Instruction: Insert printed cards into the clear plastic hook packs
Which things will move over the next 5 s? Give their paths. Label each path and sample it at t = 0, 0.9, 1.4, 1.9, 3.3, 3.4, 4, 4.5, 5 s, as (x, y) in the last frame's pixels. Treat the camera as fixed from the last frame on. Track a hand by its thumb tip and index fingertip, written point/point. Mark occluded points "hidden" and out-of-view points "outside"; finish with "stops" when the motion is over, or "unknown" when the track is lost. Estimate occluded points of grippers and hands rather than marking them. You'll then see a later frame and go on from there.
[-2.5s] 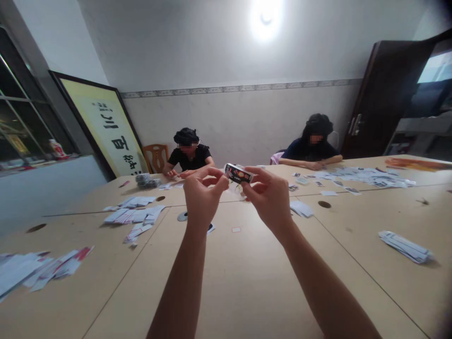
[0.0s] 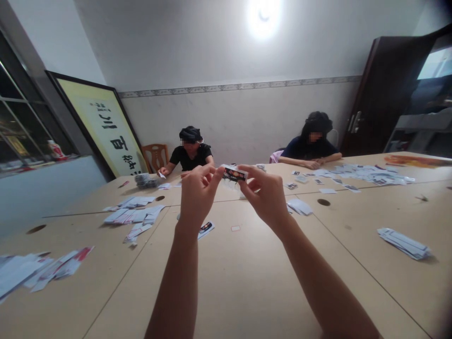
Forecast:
left hand: (227, 167)/(219, 181) (226, 174)/(222, 181) (226, 176)/(224, 182) (226, 176)/(226, 184) (231, 183)/(229, 192) (231, 184)/(229, 194) (227, 172)/(224, 171) (243, 175)/(230, 170) (235, 172)/(233, 173)

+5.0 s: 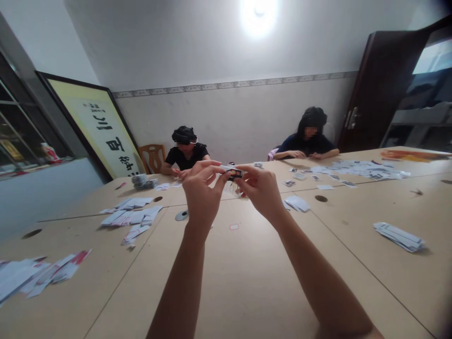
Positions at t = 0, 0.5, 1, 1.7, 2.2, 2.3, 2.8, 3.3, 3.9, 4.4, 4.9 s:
clear plastic hook pack with black label: (233, 180) (236, 177) (230, 178) (230, 180) (229, 181) (229, 181) (228, 184) (234, 181) (235, 181) (227, 180) (212, 177)
left hand: (230, 171)/(229, 173) (233, 172)/(232, 172) (224, 167)/(222, 167) (220, 165)/(210, 160) (220, 165)/(209, 159) (220, 165)/(209, 159) (221, 169)/(212, 159) (230, 170)/(223, 160) (230, 172)/(225, 165) (224, 174)/(214, 164) (209, 171)/(205, 173)
right hand: (235, 179)/(230, 172) (235, 177)/(233, 171) (238, 179)/(233, 169) (237, 182)/(232, 170) (237, 183)/(231, 170) (236, 183)/(231, 171) (237, 185)/(231, 173) (239, 180)/(235, 170) (246, 164)/(239, 168) (236, 170)/(231, 169) (253, 166)/(251, 154)

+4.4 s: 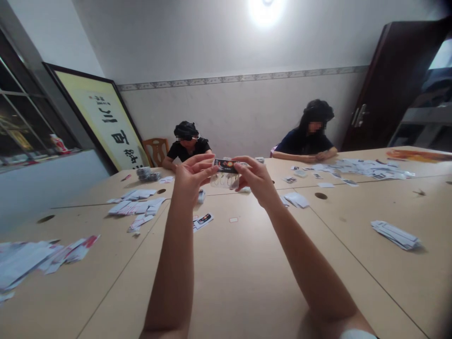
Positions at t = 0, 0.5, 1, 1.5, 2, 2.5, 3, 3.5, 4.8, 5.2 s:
clear plastic hook pack with black label: (226, 173) (213, 171) (195, 192) stops
black printed label card: (203, 220) (203, 220) (203, 220) (203, 220) (203, 220) (201, 219) (201, 212) (212, 218) (233, 210) (233, 210)
clear plastic hook pack: hidden (247, 188) (247, 188) (247, 188) (247, 188) (242, 188) (243, 186) (236, 214) stops
left hand: (223, 166)/(214, 158) (209, 165)/(206, 166) (193, 186)/(188, 185) (196, 190)/(192, 186) (206, 223)/(203, 216) (204, 224)/(205, 218) (204, 218)/(203, 210) (217, 221)/(216, 212) (232, 214)/(231, 211) (231, 214)/(229, 214)
right hand: (234, 164)/(231, 163) (252, 160)/(251, 148) (274, 150)/(269, 145) (275, 150)/(270, 145) (254, 175)/(253, 174) (241, 191)/(243, 184) (240, 190)/(241, 184) (241, 220)/(235, 214) (240, 206)/(239, 207) unknown

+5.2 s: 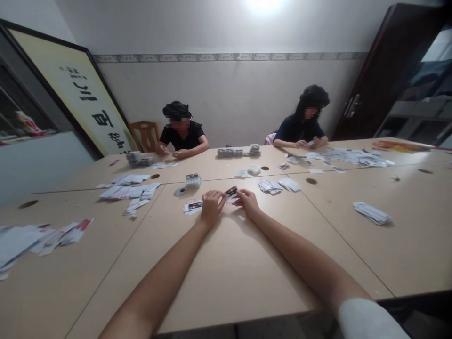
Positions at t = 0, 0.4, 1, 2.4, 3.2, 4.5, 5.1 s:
black printed label card: (230, 192) (230, 193) (230, 195) (226, 196) stops
left hand: (227, 198)/(225, 197) (227, 198)/(224, 195) (225, 196)/(222, 193) (220, 192)/(216, 191) (227, 196)/(227, 197) (226, 196)/(228, 198) (223, 193)/(224, 195)

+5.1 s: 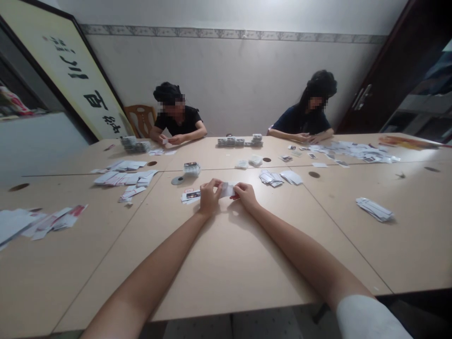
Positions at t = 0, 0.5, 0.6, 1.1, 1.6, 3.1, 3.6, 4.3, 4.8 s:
black printed label card: (224, 189) (223, 189) (223, 189) (220, 187) (218, 184) (212, 179) (214, 177) (230, 181) (240, 174)
white label backing paper: (229, 190) (229, 190) (229, 190) (228, 189) (229, 189) (264, 165) (291, 176) stops
left hand: (222, 183)/(223, 185) (220, 183)/(221, 185) (220, 183)/(221, 184) (219, 180)/(218, 182) (215, 180)/(213, 180) (209, 177)/(210, 177) (214, 178)/(216, 177) (229, 188)/(229, 177) (226, 187)/(226, 175)
right hand: (231, 184)/(231, 189) (231, 184)/(231, 188) (231, 184)/(231, 188) (232, 183)/(231, 187) (232, 183)/(232, 186) (269, 166)/(267, 169) (300, 170)/(304, 171) (231, 174)/(231, 177) (242, 171)/(241, 173)

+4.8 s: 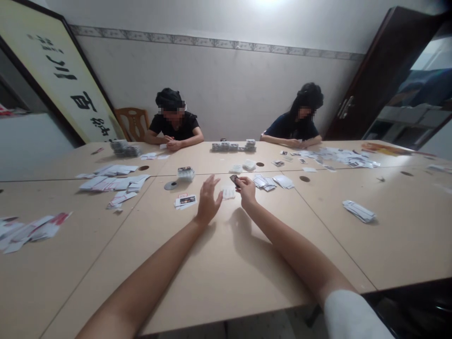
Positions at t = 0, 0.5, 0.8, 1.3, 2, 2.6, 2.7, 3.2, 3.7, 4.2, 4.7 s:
black printed label card: (234, 179) (244, 181) (246, 179) (235, 176) (233, 178) (235, 179) stops
left hand: (221, 192)/(221, 180) (228, 202)/(225, 194) (227, 196)/(223, 193) (219, 185)/(224, 193) (224, 193)/(226, 192) (223, 192)/(222, 199) (223, 192)/(222, 199) (215, 183)/(216, 189) (211, 183)/(214, 186) (226, 194)/(226, 188) (217, 189)/(215, 185)
right hand: (236, 176)/(235, 178) (244, 179)/(245, 177) (241, 183)/(246, 176) (228, 189)/(236, 175) (226, 187)/(234, 179) (224, 189)/(236, 181) (225, 189)/(237, 181) (229, 187)/(238, 179) (231, 186)/(238, 180) (226, 192)/(239, 178) (226, 192)/(240, 178)

